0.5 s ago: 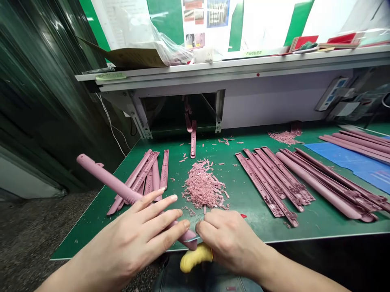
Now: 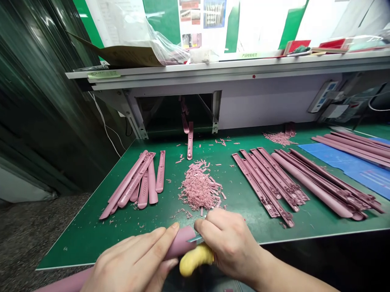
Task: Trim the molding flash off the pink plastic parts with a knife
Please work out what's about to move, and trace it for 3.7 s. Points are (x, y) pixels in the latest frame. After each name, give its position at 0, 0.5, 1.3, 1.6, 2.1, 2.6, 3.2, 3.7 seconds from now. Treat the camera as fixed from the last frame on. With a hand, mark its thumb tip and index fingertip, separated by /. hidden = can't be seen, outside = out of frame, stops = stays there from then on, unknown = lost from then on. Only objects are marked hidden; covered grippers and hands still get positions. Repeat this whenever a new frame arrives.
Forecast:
red-handled trimming knife: (198, 238) (196, 232) (234, 217) (175, 256) (177, 262) (192, 274) (234, 170) (181, 149)
long pink plastic shell: (125, 264) (162, 258) (159, 244) (157, 222) (164, 221) (164, 215) (217, 191) (231, 159)
long pink plastic shell: (190, 140) (190, 140) (190, 140) (190, 140) (190, 140) (190, 140) (190, 140) (183, 149)
left hand: (164, 261)/(179, 237) (175, 249)/(180, 218) (156, 253)/(172, 226) (164, 193)/(167, 199) (159, 193)/(174, 184) (170, 195)/(168, 185) (222, 171)/(221, 169) (177, 187)/(177, 179)
right hand: (195, 242)/(203, 241) (193, 231)/(201, 236) (223, 213)/(214, 223) outside/(179, 268) outside/(184, 273) outside/(182, 274) (223, 177)/(221, 172) (179, 149)/(180, 147)

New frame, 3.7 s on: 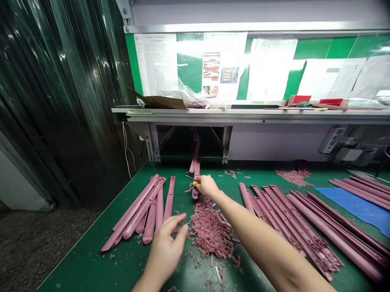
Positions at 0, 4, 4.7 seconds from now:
red-handled trimming knife: (194, 179) (217, 254) (199, 242)
right hand: (191, 179)/(192, 176) (216, 264)/(204, 245) (195, 258)/(210, 260)

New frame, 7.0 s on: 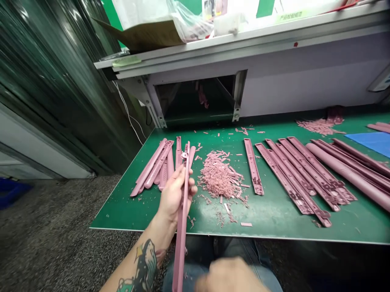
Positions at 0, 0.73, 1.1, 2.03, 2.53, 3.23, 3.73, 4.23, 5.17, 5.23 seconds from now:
red-handled trimming knife: (215, 180) (212, 181) (214, 184) (209, 228) (228, 243) (214, 225) (217, 227) (224, 223) (197, 235) (198, 234)
long pink plastic shell: (182, 215) (202, 216) (202, 216) (144, 213) (165, 193) (158, 189) (167, 244) (163, 201) (181, 202) (184, 203)
left hand: (187, 169)/(189, 168) (200, 205)/(203, 198) (202, 205)/(204, 200) (147, 238)/(165, 207) (168, 189)/(148, 160) (174, 221)/(205, 216) (190, 241)/(200, 216) (180, 222)/(203, 213) (186, 176)/(187, 176) (188, 176)/(187, 177)

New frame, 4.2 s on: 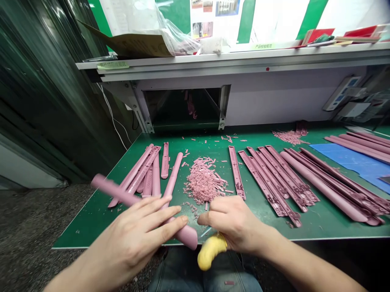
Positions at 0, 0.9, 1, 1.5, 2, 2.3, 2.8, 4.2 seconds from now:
red-handled trimming knife: (207, 231) (180, 246) (181, 245) (181, 259) (190, 268) (192, 242) (270, 191) (218, 208)
long pink plastic shell: (145, 211) (166, 211) (168, 212) (169, 213) (171, 207) (179, 207) (252, 174) (252, 174)
left hand: (162, 233)/(186, 222) (172, 183)/(172, 183) (173, 184)/(173, 184) (166, 186)/(178, 178) (179, 187)/(176, 177) (191, 189)/(183, 177) (185, 162)/(182, 158) unknown
right hand: (198, 248)/(205, 226) outside/(184, 256) outside/(187, 256) outside/(185, 267) (188, 285)/(181, 258) (194, 248)/(190, 236) (266, 194)/(261, 192) (223, 211)/(219, 216)

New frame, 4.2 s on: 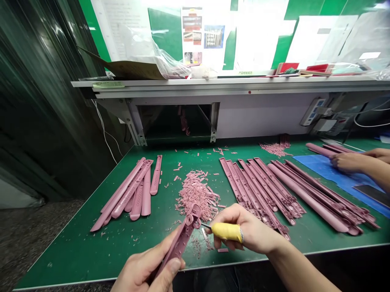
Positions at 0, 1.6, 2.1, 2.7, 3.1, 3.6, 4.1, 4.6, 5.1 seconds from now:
red-handled trimming knife: (208, 227) (203, 214) (190, 206) (201, 234) (198, 210) (196, 215) (193, 220) (212, 223) (215, 250)
long pink plastic shell: hidden (161, 246) (165, 246) (170, 245) (181, 262) (155, 256) (175, 264) (137, 268) (97, 273)
right hand: (213, 230)/(210, 235) (206, 224)/(195, 225) (182, 220)/(200, 219) (189, 257)/(191, 237) (187, 225)/(204, 221) outside (181, 235)/(198, 233) (217, 231)/(205, 228) (209, 258)/(201, 250)

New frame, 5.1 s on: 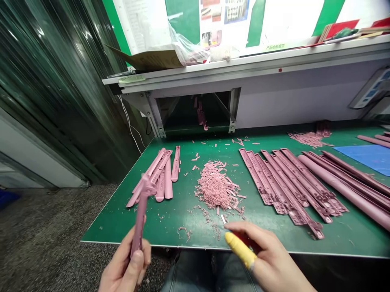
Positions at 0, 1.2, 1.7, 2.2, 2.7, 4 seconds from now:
red-handled trimming knife: (238, 234) (248, 238) (207, 236) (210, 242) (208, 235) (275, 179)
long pink plastic shell: (138, 235) (175, 235) (162, 201) (156, 253) (173, 253) (180, 165)
left hand: (146, 243)/(144, 217) (194, 241)/(204, 223) (175, 227)/(204, 226) (180, 250)/(191, 226) (184, 246)/(193, 221) (190, 155)/(189, 154)
right hand: (232, 239)/(223, 232) (220, 251)/(219, 250) (201, 259)/(214, 239) (216, 239)/(221, 246) (210, 240)/(218, 237) (276, 185)/(264, 178)

